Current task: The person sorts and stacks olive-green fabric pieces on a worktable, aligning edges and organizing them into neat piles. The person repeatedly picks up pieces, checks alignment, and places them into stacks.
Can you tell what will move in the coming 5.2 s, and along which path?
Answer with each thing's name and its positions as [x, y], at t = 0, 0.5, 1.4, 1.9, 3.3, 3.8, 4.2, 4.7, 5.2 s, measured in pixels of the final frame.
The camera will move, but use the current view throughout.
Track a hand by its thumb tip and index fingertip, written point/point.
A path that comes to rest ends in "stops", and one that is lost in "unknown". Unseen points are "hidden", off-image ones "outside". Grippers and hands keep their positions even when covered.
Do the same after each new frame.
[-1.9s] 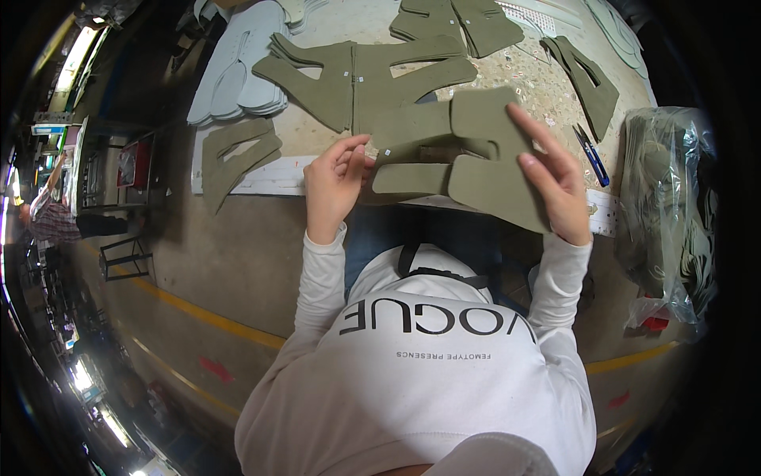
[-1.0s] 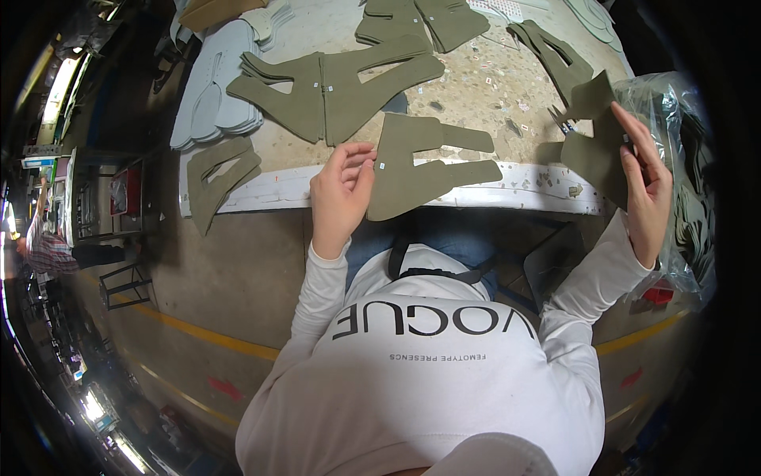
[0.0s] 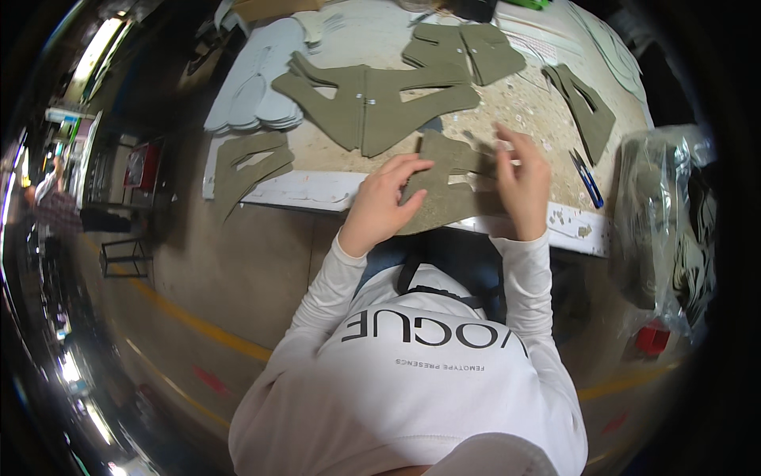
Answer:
olive forked fabric piece with overlay: [438, 181] [282, 161] [231, 166] stops
long olive forked fabric piece: [346, 102] [346, 102] [346, 102] [347, 104] [449, 180] [450, 179] [448, 178] [450, 178] [380, 176]
long olive forked fabric piece: [384, 104] [384, 104] [384, 104] [386, 99] [490, 181] stops
left hand: [419, 190]/[428, 162] [256, 169]/[264, 132] [311, 145]/[309, 132] [355, 137]/[347, 127] [448, 236]/[468, 220] [460, 244]/[469, 224] [457, 244]/[469, 226] [445, 229]/[457, 207] [386, 16]/[378, 7]
right hand: [499, 149]/[496, 131] [519, 148]/[511, 138] [438, 139]/[427, 124] [394, 126]/[392, 118] [496, 236]/[494, 221] [490, 246]/[487, 231] [482, 243]/[484, 213] [465, 217]/[479, 173] [543, 49]/[535, 41]

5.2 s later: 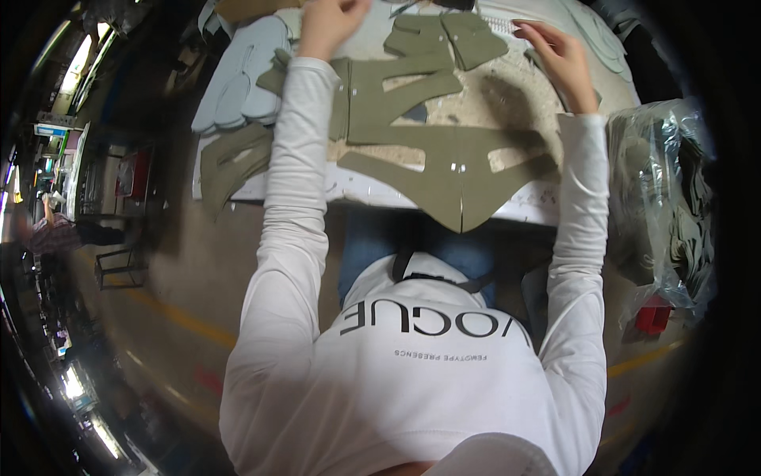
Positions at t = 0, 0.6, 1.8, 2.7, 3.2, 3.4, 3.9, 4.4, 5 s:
long olive forked fabric piece: [477, 167] [477, 167] [477, 167] [477, 167] [477, 167] [477, 167] [530, 182] [359, 168] [247, 181]
short olive notched fabric piece: [430, 38] [426, 37] [342, 34] [435, 168] [437, 173] [438, 174] [430, 144] [430, 144] [441, 169]
short olive notched fabric piece: [473, 38] [468, 39] [527, 57] [479, 168] [477, 175] [476, 177] [479, 159] [351, 161] [242, 171]
left hand: [366, 8]/outside [394, 43]/[384, 38] [321, 25]/[325, 15] [425, 205]/[422, 177] [427, 212]/[428, 184] [420, 210]/[424, 194] [473, 171]/[477, 146] [342, 173]/[353, 137] [234, 190]/[228, 157]
right hand: [523, 31]/[515, 24] [490, 46]/[499, 38] [535, 41]/[526, 28] [494, 205]/[503, 177] [486, 217]/[496, 187] [483, 232]/[489, 200] [486, 217]/[487, 194] [471, 221]/[473, 188] [448, 202]/[450, 166]

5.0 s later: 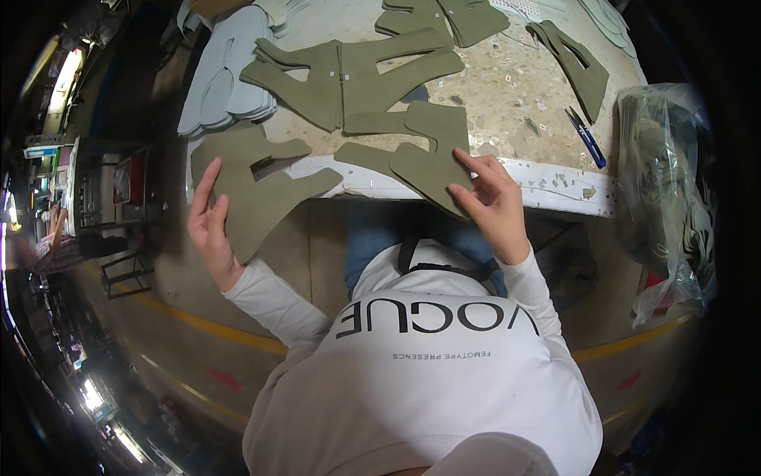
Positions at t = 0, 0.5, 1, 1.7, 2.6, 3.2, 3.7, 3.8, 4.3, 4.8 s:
long olive forked fabric piece: [371, 158] [371, 158] [367, 156] hidden [497, 171] [403, 178] [582, 166] [556, 155] [374, 175] [386, 172]
long olive forked fabric piece: [240, 184] [242, 187] [224, 197] [412, 161] [381, 167] [370, 166] [386, 172] [387, 172] [442, 137] hidden
short olive notched fabric piece: [446, 155] [447, 160] [445, 159] [491, 175] [558, 169] [480, 156] [611, 146] [572, 137] hidden hidden
short olive notched fabric piece: [234, 173] [235, 176] [214, 185] [405, 150] [374, 159] [368, 154] [381, 164] [382, 164] [391, 127] hidden
left hand: [227, 196]/[217, 161] [225, 203]/[215, 168] [203, 213]/[193, 176] [381, 165]/[402, 116] [353, 176]/[362, 141] [358, 176]/[361, 138] [372, 186]/[368, 146] [374, 186]/[370, 145] [373, 185]/[360, 136] [364, 184]/[373, 145]
right hand: [455, 189]/[456, 151] [471, 203]/[472, 166] [466, 190]/[467, 146] [512, 204]/[523, 162] [582, 169]/[564, 112] [497, 161]/[487, 132] [623, 152]/[619, 109] [575, 147]/[565, 103] [384, 185]/[377, 156] [479, 101]/[472, 84]

